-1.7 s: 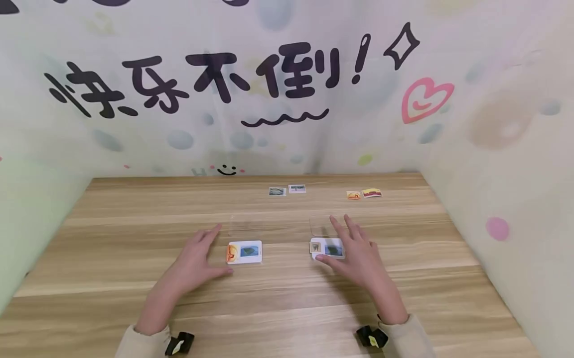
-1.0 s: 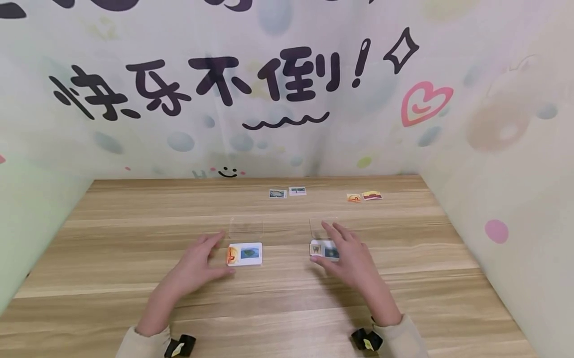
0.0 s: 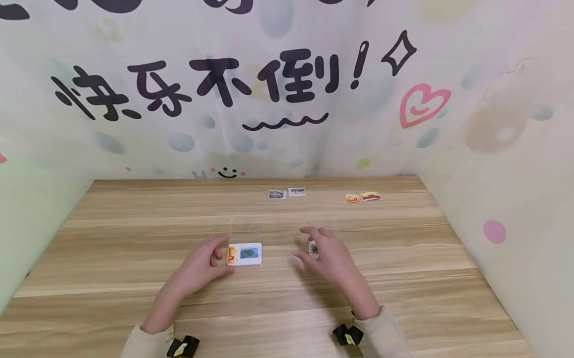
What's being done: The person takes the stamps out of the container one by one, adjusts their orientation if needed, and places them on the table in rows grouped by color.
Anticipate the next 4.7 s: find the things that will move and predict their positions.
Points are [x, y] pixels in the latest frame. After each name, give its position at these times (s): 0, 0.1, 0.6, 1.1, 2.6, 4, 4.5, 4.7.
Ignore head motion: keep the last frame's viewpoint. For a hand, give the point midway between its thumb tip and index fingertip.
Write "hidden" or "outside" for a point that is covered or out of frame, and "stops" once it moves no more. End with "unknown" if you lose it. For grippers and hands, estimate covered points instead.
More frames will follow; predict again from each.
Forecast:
right hand: [297, 241] [295, 241] [280, 244] [270, 246] [257, 248] stops

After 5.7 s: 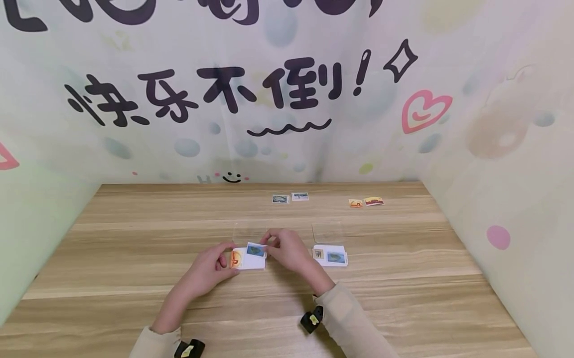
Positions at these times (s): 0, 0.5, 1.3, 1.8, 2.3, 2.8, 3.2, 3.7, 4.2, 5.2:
blue-green stamp: [257, 250] [257, 247] [258, 242] [259, 237] [260, 236] [261, 231] [262, 228] [262, 226] [263, 224] [264, 221]
right hand: [261, 247] [261, 243] [262, 237] [264, 233] [265, 230] [267, 226] [267, 224] [267, 222] [268, 219] [269, 217]

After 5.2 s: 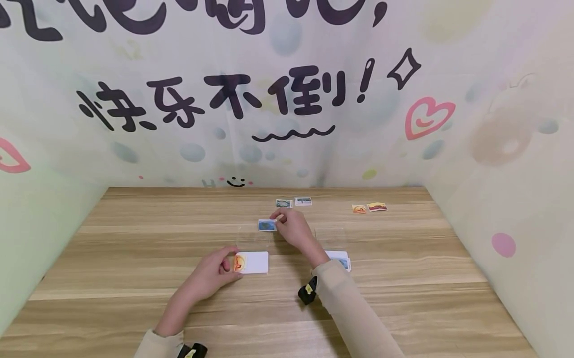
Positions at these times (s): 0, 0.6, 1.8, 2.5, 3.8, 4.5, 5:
blue-green stamp: [267, 225] [268, 221] [269, 216] [269, 214] [266, 209] stops
right hand: [272, 221] [274, 217] [276, 211] [275, 210] [272, 206] stops

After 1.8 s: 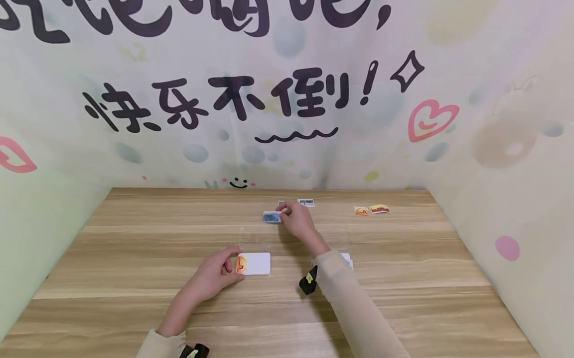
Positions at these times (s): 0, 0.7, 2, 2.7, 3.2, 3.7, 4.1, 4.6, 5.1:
blue-green stamp: [272, 217] [272, 215] [269, 209] [269, 208] stops
right hand: [278, 213] [278, 211] [274, 207] [274, 205] stops

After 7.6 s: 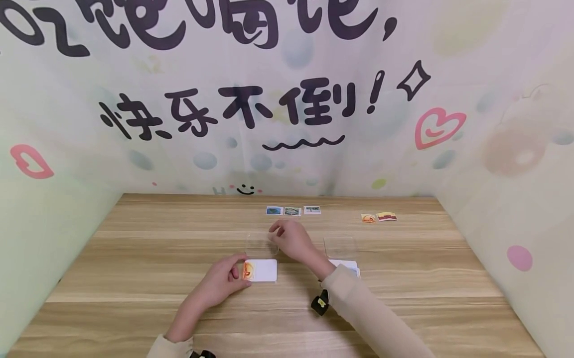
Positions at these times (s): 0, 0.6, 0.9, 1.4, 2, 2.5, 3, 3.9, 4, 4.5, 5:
right hand: [269, 235] [263, 247] [259, 253] [255, 263] [253, 268] [254, 270] [256, 267] [259, 264] stops

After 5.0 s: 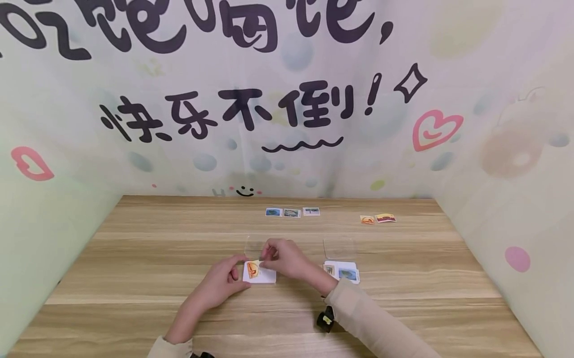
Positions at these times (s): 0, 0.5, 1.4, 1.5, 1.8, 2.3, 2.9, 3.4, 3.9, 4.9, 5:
orange and yellow stamp: [253, 268] [253, 270] [254, 268] [254, 268] [256, 268] [254, 270] [256, 268] [261, 265] [263, 261] [270, 256] [271, 255]
right hand: [261, 262] [256, 268] [259, 264] [259, 264] [260, 262] [257, 266] [258, 265] [263, 260] [266, 260] [277, 254] [278, 254]

